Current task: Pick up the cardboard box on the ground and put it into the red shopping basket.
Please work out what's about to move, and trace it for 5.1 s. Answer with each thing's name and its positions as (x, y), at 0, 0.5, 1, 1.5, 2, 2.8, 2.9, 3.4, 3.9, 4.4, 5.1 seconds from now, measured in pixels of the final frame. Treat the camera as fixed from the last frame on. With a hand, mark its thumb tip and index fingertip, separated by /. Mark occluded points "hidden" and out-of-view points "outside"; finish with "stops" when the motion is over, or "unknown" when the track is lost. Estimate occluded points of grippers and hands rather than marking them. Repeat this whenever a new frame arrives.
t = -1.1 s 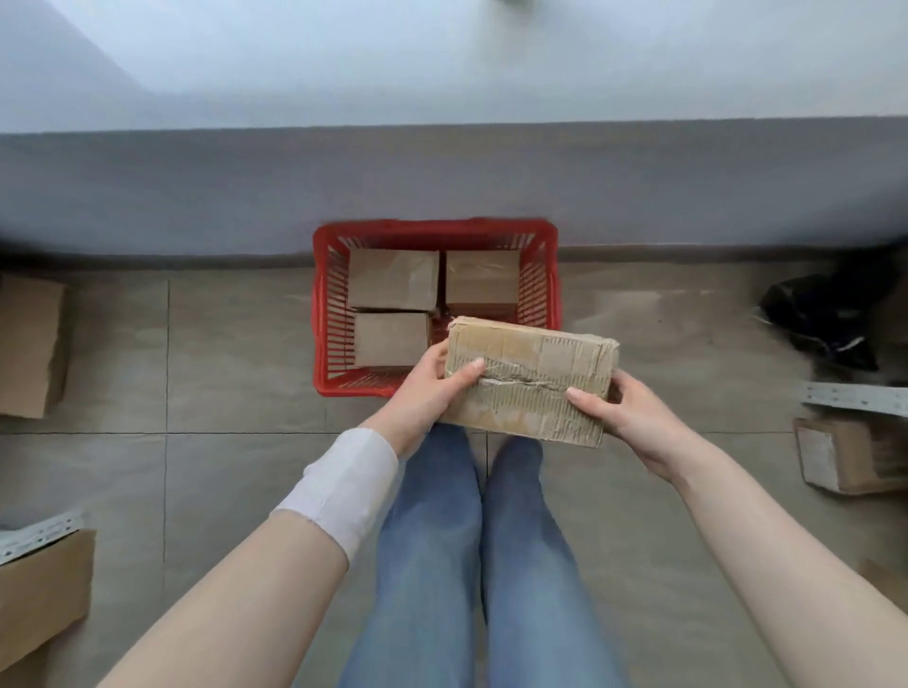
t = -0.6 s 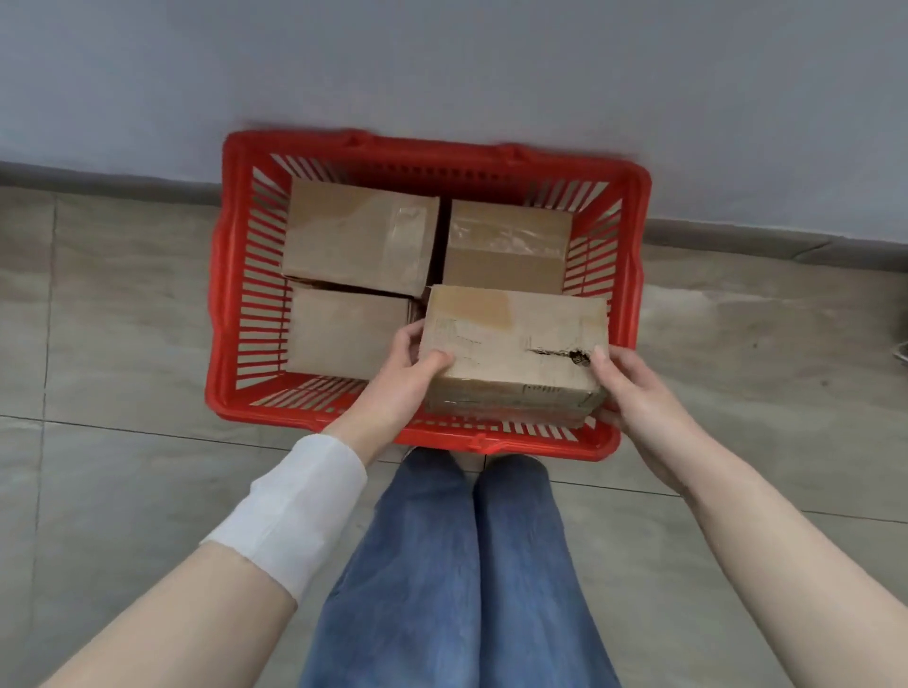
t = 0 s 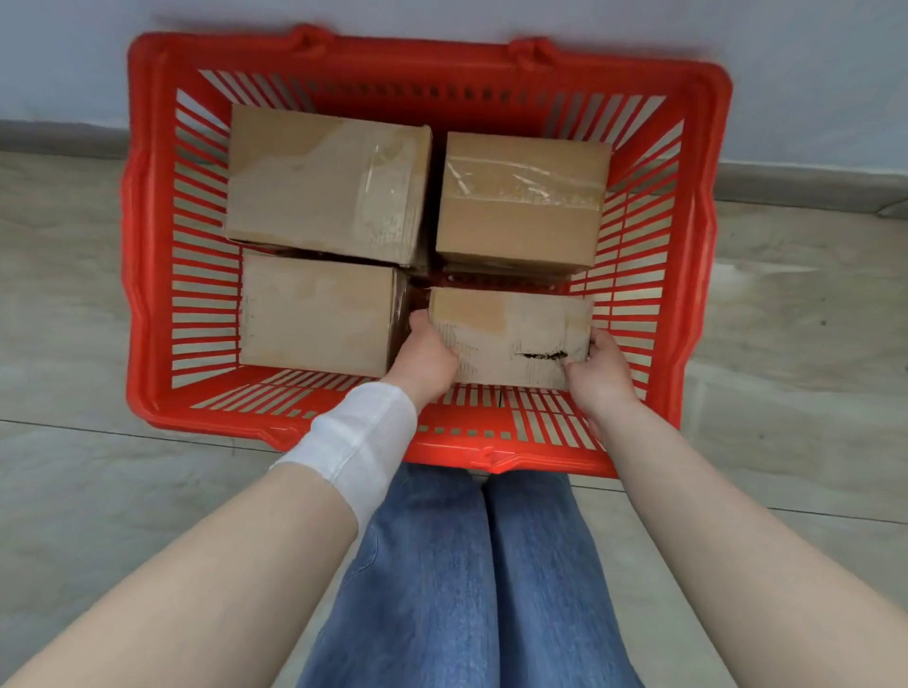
left hand: (447, 348)/(434, 317) (442, 337)/(429, 301) (468, 368)/(407, 354) unknown
right hand: (567, 355)/(571, 327) (555, 343)/(563, 324) (612, 382)/(671, 374) unknown

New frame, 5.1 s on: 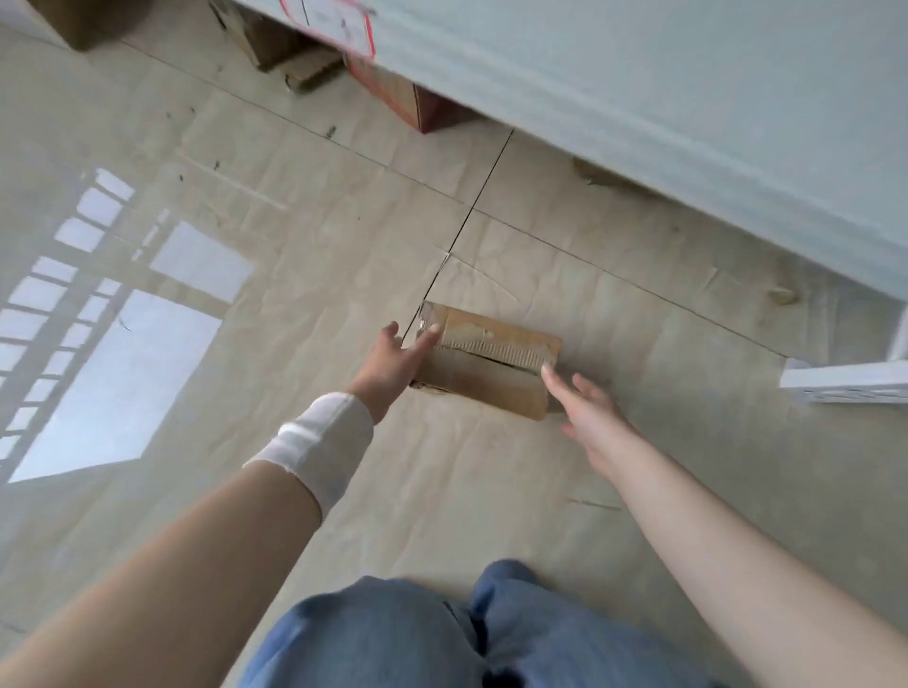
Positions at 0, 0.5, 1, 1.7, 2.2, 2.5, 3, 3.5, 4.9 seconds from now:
cardboard box with a peeled corrugated strip: (487, 360) (487, 359) hidden hidden hidden hidden hidden outside outside
left hand: (443, 321)/(400, 323) (446, 316)/(442, 326) (161, 179)/(224, 250) unknown
right hand: (535, 357)/(565, 367) (514, 358)/(511, 366) (584, 317)/(556, 383) unknown

